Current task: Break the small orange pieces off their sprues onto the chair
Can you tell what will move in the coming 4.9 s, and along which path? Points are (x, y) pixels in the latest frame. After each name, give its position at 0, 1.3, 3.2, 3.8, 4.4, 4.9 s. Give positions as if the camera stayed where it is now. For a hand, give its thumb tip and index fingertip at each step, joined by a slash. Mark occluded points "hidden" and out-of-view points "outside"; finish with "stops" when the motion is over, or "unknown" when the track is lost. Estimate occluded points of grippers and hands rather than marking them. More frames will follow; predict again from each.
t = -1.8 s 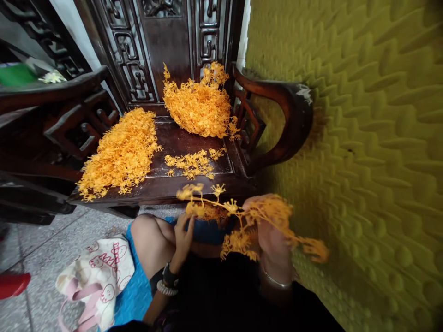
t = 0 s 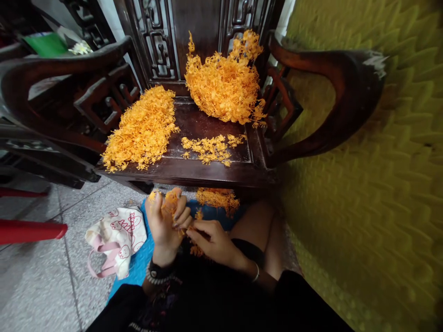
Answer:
orange plastic sprue with flower pieces: (183, 224) (193, 217) (200, 234) (182, 187) (200, 195) (202, 236)
left hand: (161, 192)/(179, 197) (211, 242)/(210, 193) (31, 214)/(103, 229) (171, 177)/(189, 187) (197, 184)/(203, 179) (157, 170)/(165, 199)
right hand: (187, 230)/(198, 242) (204, 208)/(196, 209) (209, 226)/(213, 237) (220, 210)/(219, 208) (202, 197)/(196, 200) (202, 232)/(210, 246)

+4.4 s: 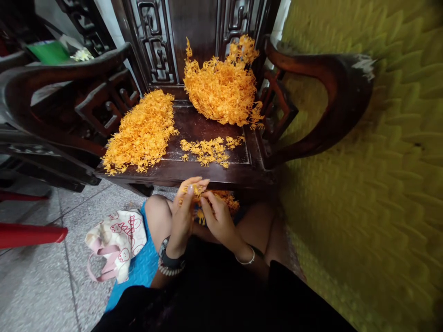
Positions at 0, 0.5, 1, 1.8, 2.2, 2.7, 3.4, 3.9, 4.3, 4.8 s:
orange plastic sprue with flower pieces: (198, 196) (199, 237) (226, 202) (226, 218) (209, 249) (243, 216) (242, 188) (238, 199) (217, 224) (248, 192)
left hand: (194, 185)/(200, 180) (155, 172)/(162, 201) (205, 137)/(207, 145) (226, 177)/(231, 194) (200, 184)/(194, 198) (133, 115)/(161, 132) (240, 191)/(231, 201) (198, 189)/(204, 186) (191, 185)/(197, 197) (218, 144)/(217, 144)
right hand: (200, 199)/(195, 201) (199, 233)/(208, 247) (231, 199)/(232, 217) (216, 200)/(221, 212) (206, 238)/(214, 249) (245, 217)/(243, 233) (239, 188)/(239, 202) (250, 199)/(252, 212) (222, 230)/(232, 245) (245, 197)/(244, 199)

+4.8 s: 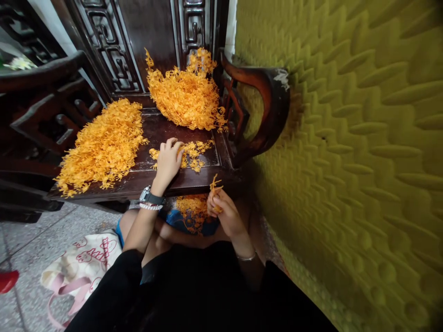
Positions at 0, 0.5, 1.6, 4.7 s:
orange plastic sprue with flower pieces: (215, 192) (206, 191) (45, 222) hidden
left hand: (186, 149)/(186, 149) (206, 191)/(201, 189) (35, 210)/(73, 222) (190, 231)/(189, 239)
right hand: (213, 197)/(213, 199) (212, 188)/(205, 194) (230, 197)/(219, 192) unknown

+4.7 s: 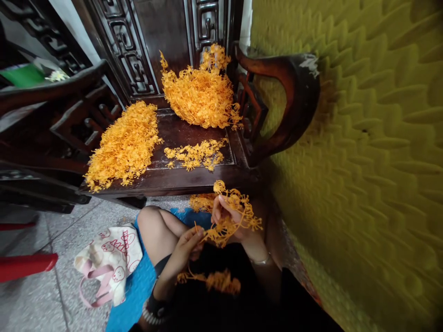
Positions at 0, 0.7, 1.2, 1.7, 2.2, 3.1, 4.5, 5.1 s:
orange plastic sprue with flower pieces: (223, 231) (221, 268) (232, 277) (217, 286) (209, 259) (200, 231) (203, 203) (204, 206)
left hand: (204, 231)/(203, 238) (184, 275)/(178, 297) (188, 297)/(187, 312) (175, 310)/(174, 323) unknown

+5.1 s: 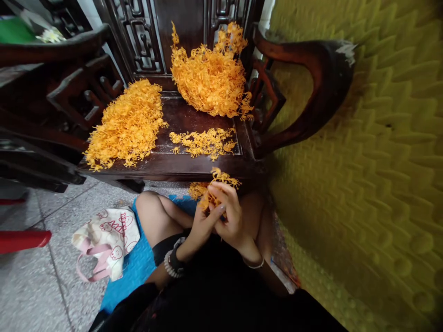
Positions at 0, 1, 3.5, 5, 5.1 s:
orange plastic sprue with flower pieces: (215, 192) (178, 223) (247, 182) (230, 194) (230, 181)
left hand: (222, 201)/(222, 198) (142, 180)/(151, 214) (253, 108)/(245, 109) (144, 64)/(152, 93) (148, 61)/(165, 91)
right hand: (214, 206)/(210, 191) (193, 242)/(211, 253) (262, 201)/(256, 229) (229, 186)/(237, 214) (236, 179)/(242, 205)

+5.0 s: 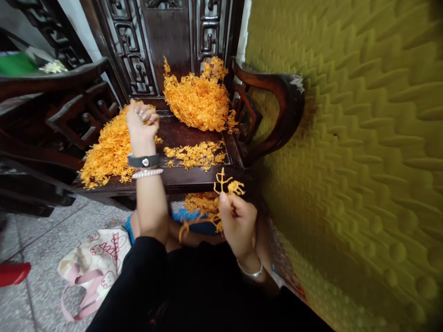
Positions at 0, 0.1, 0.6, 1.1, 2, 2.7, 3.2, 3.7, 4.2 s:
orange plastic sprue with flower pieces: (221, 198) (220, 187) (225, 183) (214, 188) (229, 190) (223, 208) (277, 213) (238, 202) (238, 233)
left hand: (140, 90)/(147, 114) (144, 89)/(159, 112) (213, 151)/(213, 136) (205, 147)/(211, 156) (232, 212)/(227, 174) (197, 212)/(197, 220) unknown
right hand: (220, 191)/(229, 216) (225, 184)/(233, 207) (228, 179)/(218, 184) (215, 187)/(208, 198) (240, 174)/(233, 176) (233, 201)/(221, 214) (319, 205)/(292, 212) (270, 189)/(254, 200) (265, 196)/(249, 207)

